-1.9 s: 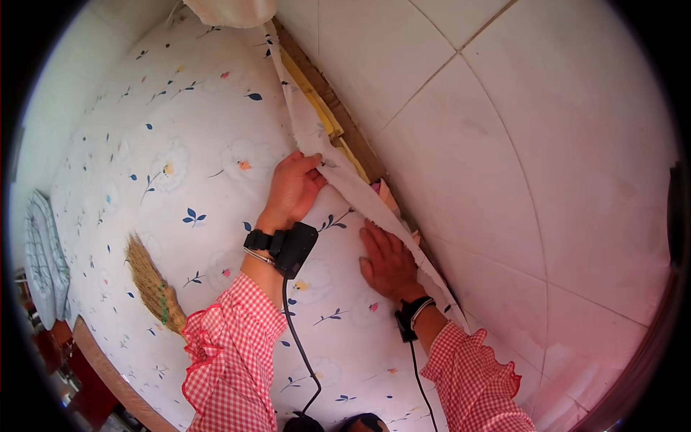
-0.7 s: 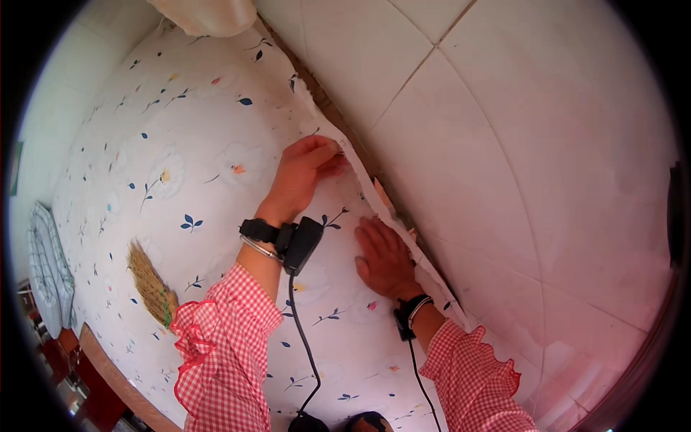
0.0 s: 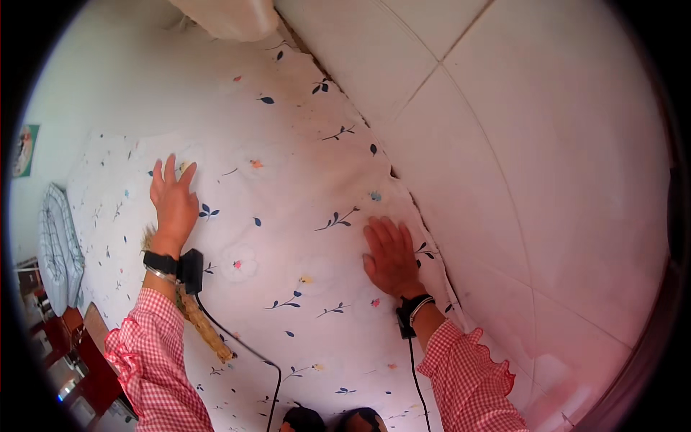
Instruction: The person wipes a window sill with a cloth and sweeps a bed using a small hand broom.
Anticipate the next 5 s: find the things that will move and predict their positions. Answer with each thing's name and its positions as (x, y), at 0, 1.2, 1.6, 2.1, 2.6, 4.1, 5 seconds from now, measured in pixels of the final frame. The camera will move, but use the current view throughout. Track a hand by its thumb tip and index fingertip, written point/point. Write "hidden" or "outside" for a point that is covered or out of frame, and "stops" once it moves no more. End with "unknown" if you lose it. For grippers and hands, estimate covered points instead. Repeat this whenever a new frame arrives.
right hand: (371, 254)/(371, 228) (357, 186)/(374, 154) (366, 184)/(374, 153) (368, 184)/(375, 152) (370, 192)/(375, 156) (349, 199)/(373, 183) (345, 203)/(371, 186)

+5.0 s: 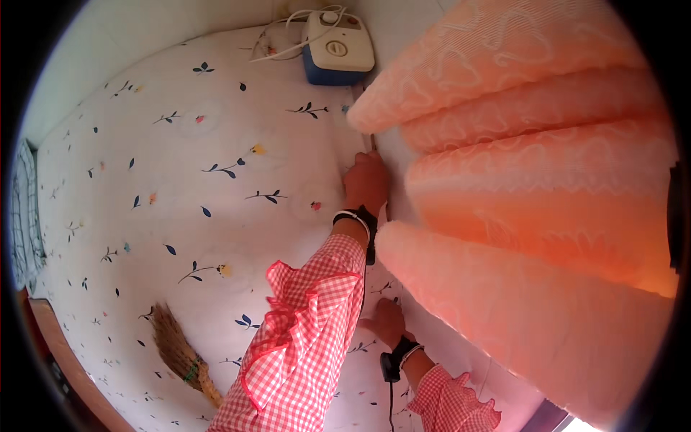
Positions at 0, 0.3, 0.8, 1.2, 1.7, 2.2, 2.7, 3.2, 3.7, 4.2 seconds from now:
small straw hand broom: (186, 362) (186, 362) (186, 362) (186, 362) (186, 362) (186, 362) (186, 362) (185, 353) (183, 349) (364, 332)
white floral bed sheet: (211, 243) (210, 242) (204, 238) (208, 244) (210, 245) (211, 263) stops
left hand: (375, 168)/(370, 161) (376, 163)/(370, 159) (379, 149)/(377, 150) (373, 147)/(375, 149) (390, 164)/(386, 151) (294, 243)/(302, 228) (198, 397)/(193, 387) (208, 380)/(191, 372) (218, 381)/(196, 378) (361, 371)/(363, 357)
right hand: (355, 320)/(375, 308) (354, 321)/(375, 310) (355, 322)/(375, 312) (356, 323)/(376, 312) (355, 323)/(375, 312) (358, 321)/(378, 308) (380, 287)/(389, 278) (385, 203)/(384, 197) (394, 203)/(392, 191) (386, 214)/(389, 197)

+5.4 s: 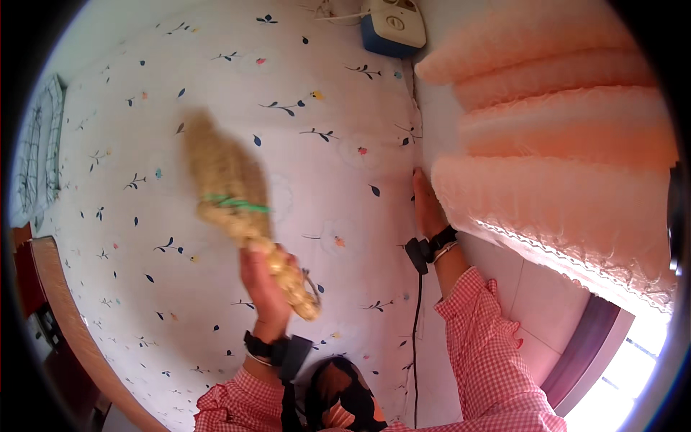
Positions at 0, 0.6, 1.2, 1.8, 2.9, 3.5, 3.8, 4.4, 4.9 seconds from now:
small straw hand broom: (238, 205) (243, 146) (289, 125) (306, 142) (302, 280) (316, 357) (153, 298) (172, 294) (358, 349)
left hand: (251, 241)/(269, 244) (250, 173)/(269, 182) (297, 151)/(308, 161) (307, 186)/(314, 192) (286, 322)/(285, 320) (296, 388)/(297, 384) (181, 337)/(192, 346) (188, 333)/(205, 336) (347, 375)/(340, 371)
right hand: (414, 184)/(418, 174) (405, 186)/(413, 173) (387, 191)/(410, 175) (388, 193)/(408, 174) (395, 188)/(413, 172) (393, 185)/(410, 170) (394, 184)/(412, 168) (392, 185)/(411, 168) (386, 185)/(404, 168)

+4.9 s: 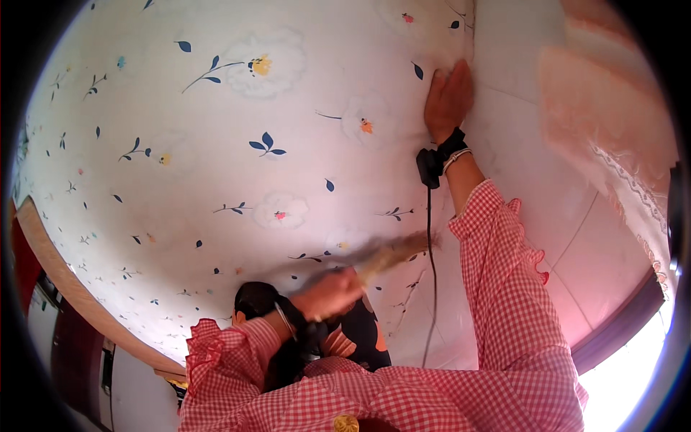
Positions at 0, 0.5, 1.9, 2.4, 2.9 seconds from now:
small straw hand broom: (378, 262) (124, 64) outside hidden (56, 80)
left hand: (357, 289)/(348, 282) (125, 110)/(137, 109) (254, 50)/(250, 42) unknown
right hand: (431, 67)/(456, 55) (435, 75)/(462, 63) outside outside outside

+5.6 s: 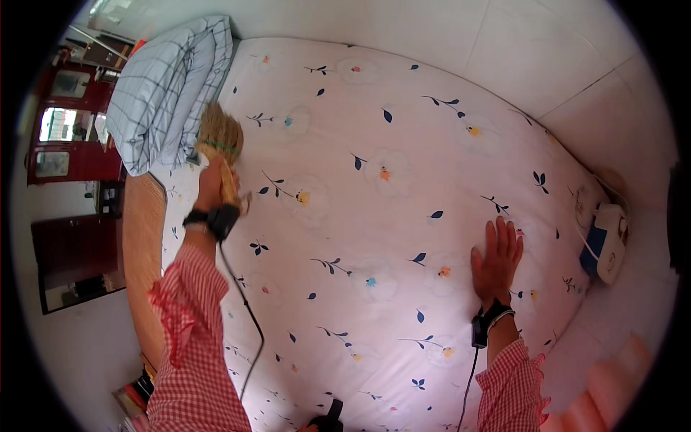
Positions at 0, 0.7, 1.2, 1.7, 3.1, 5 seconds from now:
small straw hand broom: (221, 149) (216, 249) (326, 203) (346, 218) (258, 66) (207, 177)
left hand: (218, 158)/(223, 166) (229, 271)/(234, 275) (322, 254)/(307, 244) (333, 258)/(316, 245) (258, 66)/(265, 74) (203, 192)/(219, 198)
right hand: (475, 247)/(490, 221) (479, 247)/(490, 222) (482, 245)/(494, 219) (473, 217)/(480, 197) (400, 111)/(408, 86) (408, 101)/(413, 77)

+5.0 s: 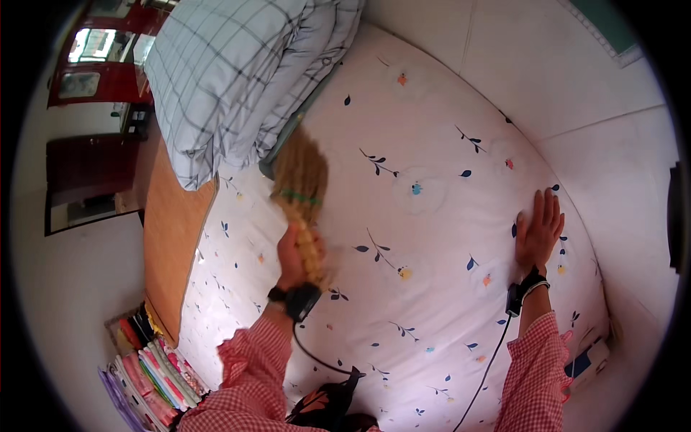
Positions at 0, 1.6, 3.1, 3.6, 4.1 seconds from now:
small straw hand broom: (299, 199) (387, 238) (370, 221) (398, 233) (401, 241)
left hand: (293, 218)/(312, 231) (354, 274)/(337, 248) (254, 204)/(253, 188) (258, 197)/(253, 174) (262, 209)/(259, 194)
right hand: (528, 208)/(542, 187) (549, 206)/(560, 187) (372, 275)/(385, 275) (380, 295)/(398, 287) (382, 306)/(397, 294)

